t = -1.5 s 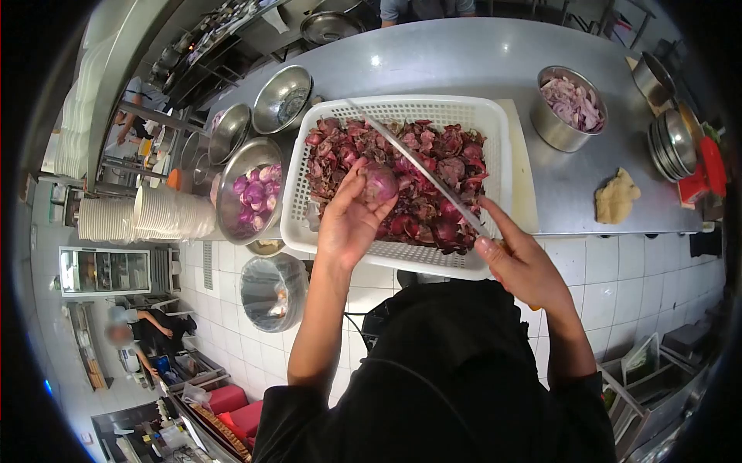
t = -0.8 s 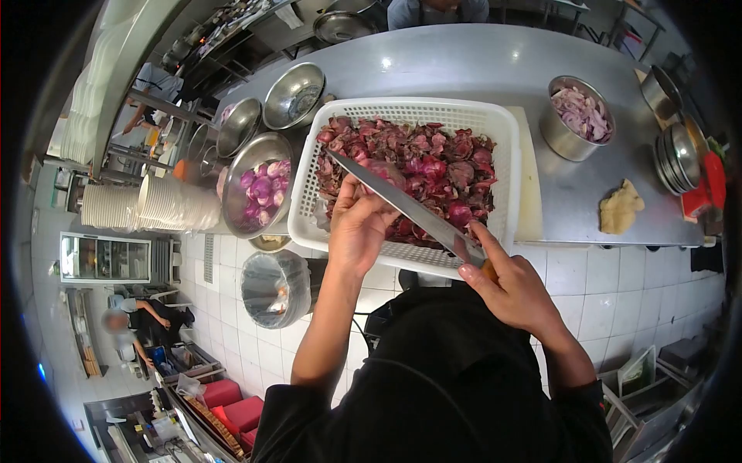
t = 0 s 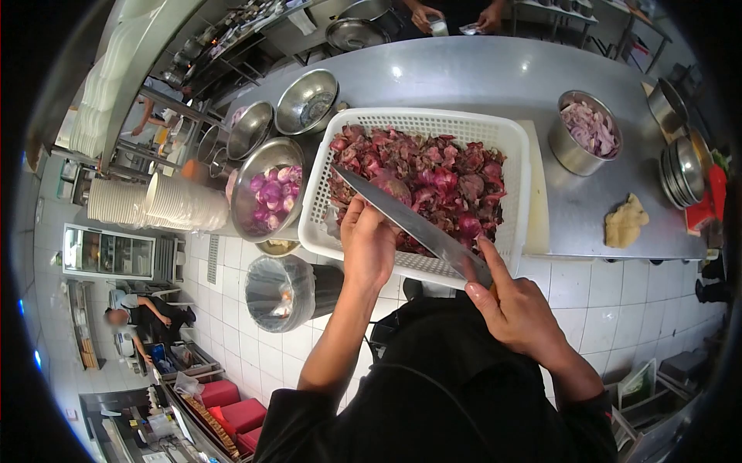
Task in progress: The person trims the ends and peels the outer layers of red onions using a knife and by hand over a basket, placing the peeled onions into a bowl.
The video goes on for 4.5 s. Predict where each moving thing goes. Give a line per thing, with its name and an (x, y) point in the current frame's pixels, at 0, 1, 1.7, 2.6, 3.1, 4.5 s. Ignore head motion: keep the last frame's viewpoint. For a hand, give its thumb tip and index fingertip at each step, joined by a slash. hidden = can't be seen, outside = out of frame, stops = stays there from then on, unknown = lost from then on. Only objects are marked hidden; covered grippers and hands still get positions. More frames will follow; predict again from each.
red onion: (388, 194) (413, 210) (426, 212) (409, 213) (411, 203) (409, 221)
chef's knife with yellow handle: (431, 237) (437, 182) (458, 196) (465, 196) (423, 215) (439, 194)
left hand: (381, 202)/(378, 186) (408, 224)/(403, 184) (416, 227)/(416, 187) (397, 212)/(408, 186) (404, 210)/(404, 185) (407, 226)/(405, 194)
right hand: (473, 288)/(490, 239) (462, 214)/(462, 191) (484, 211)/(486, 275) (485, 212)/(468, 225) (458, 261)/(470, 224) (454, 214)/(444, 211)

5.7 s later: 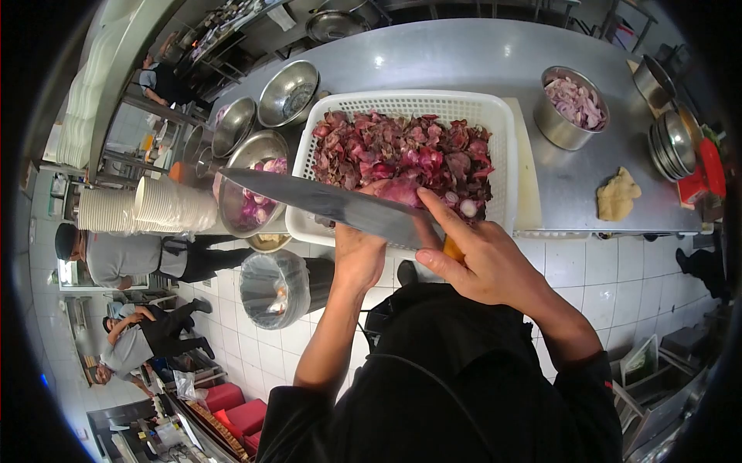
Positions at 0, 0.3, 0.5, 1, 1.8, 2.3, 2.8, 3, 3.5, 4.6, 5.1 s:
red onion: (394, 200) (394, 203) (394, 204) (386, 208) (380, 211) (386, 207) (388, 209) (388, 209) (384, 202) (396, 203) (392, 201)
chef's knife with yellow handle: (369, 215) (369, 214) (368, 211) (375, 193) (430, 165) (357, 206) (374, 180) (408, 167) (423, 168) (386, 168) (362, 197)
left hand: (398, 218)/(380, 183) (400, 219)/(383, 185) (398, 221)/(385, 190) (395, 221)/(383, 192) (385, 232)/(366, 188) (394, 232)/(379, 188) (397, 232)/(379, 185) (395, 235)/(375, 186) (379, 218)/(368, 180) (390, 214)/(383, 185) (382, 219)/(382, 191)
right hand: (424, 258)/(432, 193) (424, 259)/(430, 194) (427, 256)/(425, 196) (421, 233)/(418, 204) (446, 187)/(443, 182) (414, 249)/(415, 186) (423, 222)/(416, 190) (437, 196)/(424, 186) (446, 195)/(438, 183) (432, 225)/(429, 190) (419, 250)/(428, 192)

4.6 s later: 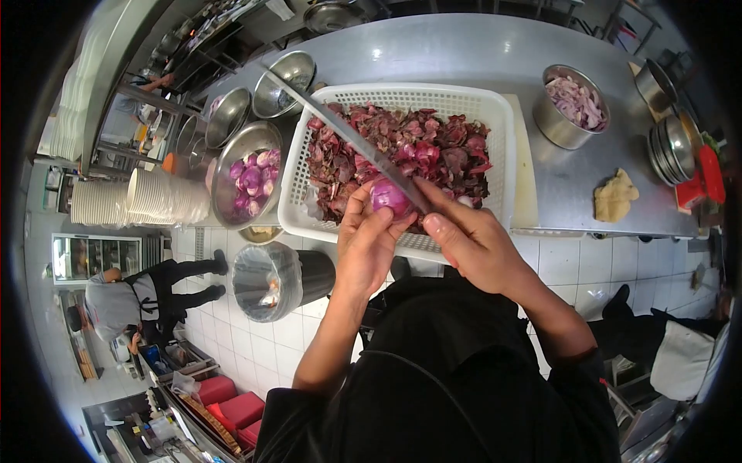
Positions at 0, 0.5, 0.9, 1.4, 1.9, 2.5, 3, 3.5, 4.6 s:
red onion: (392, 199) (387, 197) (388, 205) (384, 203) (387, 209) (385, 215) (383, 210) (393, 206) (378, 203)
chef's knife with yellow handle: (383, 163) (356, 193) (378, 171) (363, 186) (349, 214) (380, 186) (429, 165) (366, 193) (438, 156)
left hand: (385, 210)/(378, 180) (377, 215)/(377, 187) (375, 207)/(385, 183) (390, 214)/(390, 192) (392, 223)/(389, 209) (394, 234)/(385, 195) (386, 231)/(376, 186) (400, 227)/(391, 184) (382, 223)/(368, 173)
right hand: (429, 223)/(426, 186) (414, 248)/(425, 188) (427, 229)/(431, 183) (424, 244)/(431, 186) (410, 260)/(416, 190) (431, 227)/(432, 251) (446, 182)/(438, 185) (434, 245)/(436, 187) (453, 164)/(469, 208)

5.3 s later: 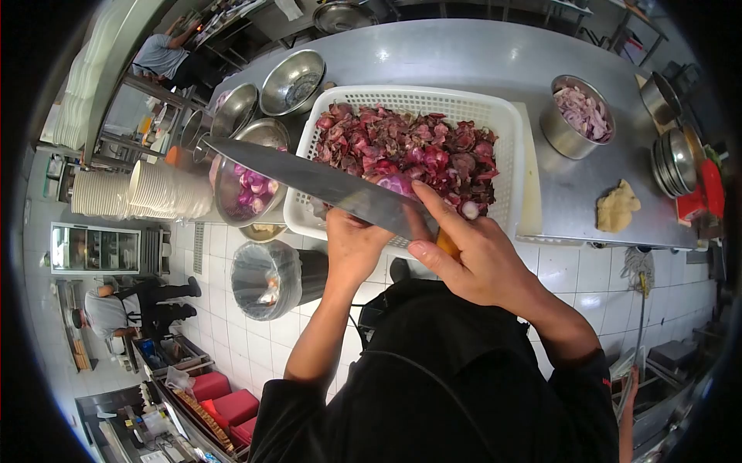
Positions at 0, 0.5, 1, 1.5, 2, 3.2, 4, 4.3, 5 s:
red onion: (392, 196) (388, 204) (396, 220) (397, 211) (406, 212) (388, 200) (388, 206) (393, 211) (400, 206)
chef's knife with yellow handle: (359, 199) (357, 207) (436, 163) (442, 165) (366, 218) (422, 170) (372, 194) (435, 166) (401, 187)
left hand: (403, 215)/(393, 194) (401, 223)/(395, 207) (403, 242)/(391, 192) (404, 234)/(391, 188) (417, 238)/(400, 188) (395, 217)/(381, 178) (402, 228)/(394, 185) (401, 234)/(389, 187) (397, 225)/(392, 187)
right hand: (417, 251)/(425, 186) (420, 253)/(419, 191) (461, 177)/(467, 220) (463, 184)/(456, 182) (431, 264)/(431, 194) (451, 201)/(440, 179) (429, 241)/(424, 189) (457, 184)/(464, 222) (445, 221)/(436, 195)

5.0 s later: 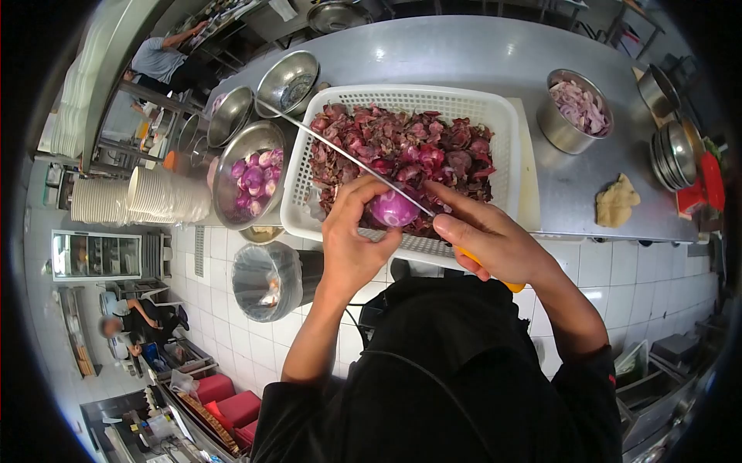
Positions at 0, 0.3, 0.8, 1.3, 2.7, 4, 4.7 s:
red onion: (394, 206) (399, 208) (387, 206) (376, 197) (398, 215) (391, 209) (386, 202)
chef's knife with yellow handle: (394, 188) (408, 183) (425, 168) (430, 166) (443, 176) (438, 174) (378, 180)
left hand: (392, 226)/(386, 188) (395, 227)/(392, 191) (396, 227)/(374, 184) (389, 213)/(366, 176) (405, 234)/(395, 192) (396, 230)/(379, 188) (394, 221)/(382, 185)
right hand: (439, 221)/(431, 194) (441, 208)/(422, 200) (449, 182)/(460, 217) (449, 187)/(441, 181) (456, 193)/(447, 174) (453, 191)/(447, 182) (432, 234)/(438, 178)

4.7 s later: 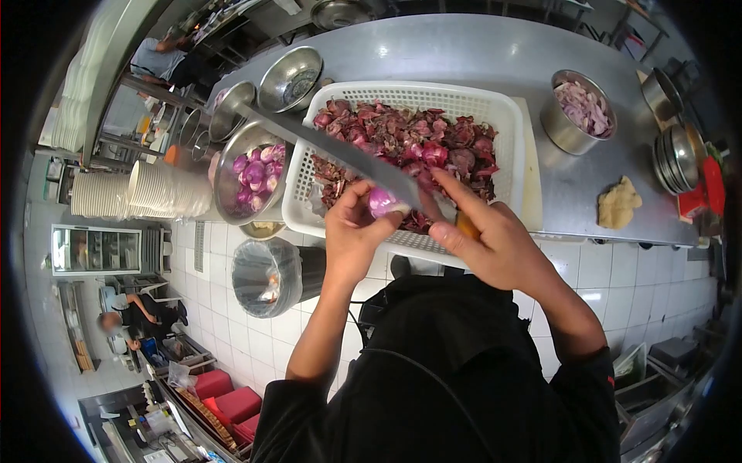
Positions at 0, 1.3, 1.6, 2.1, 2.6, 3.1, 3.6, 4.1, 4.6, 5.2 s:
chef's knife with yellow handle: (383, 176) (380, 185) (448, 162) (435, 169) (365, 204) (365, 204) (451, 166) (375, 195) (372, 202) (367, 204)
left hand: (397, 217)/(386, 182) (401, 219)/(387, 184) (391, 221)/(371, 181) (393, 208)/(376, 175) (407, 220)/(390, 184) (403, 225)/(395, 203) (390, 226)/(375, 181) (400, 219)/(391, 182) (397, 229)/(391, 188) (385, 229)/(384, 188)
right hand: (437, 231)/(443, 176) (423, 229)/(423, 182) (461, 178)/(451, 175) (449, 193)/(452, 169) (422, 253)/(429, 185) (421, 251)/(422, 190) (460, 176)/(456, 170) (432, 248)/(442, 186) (429, 249)/(430, 184) (418, 243)/(417, 202)

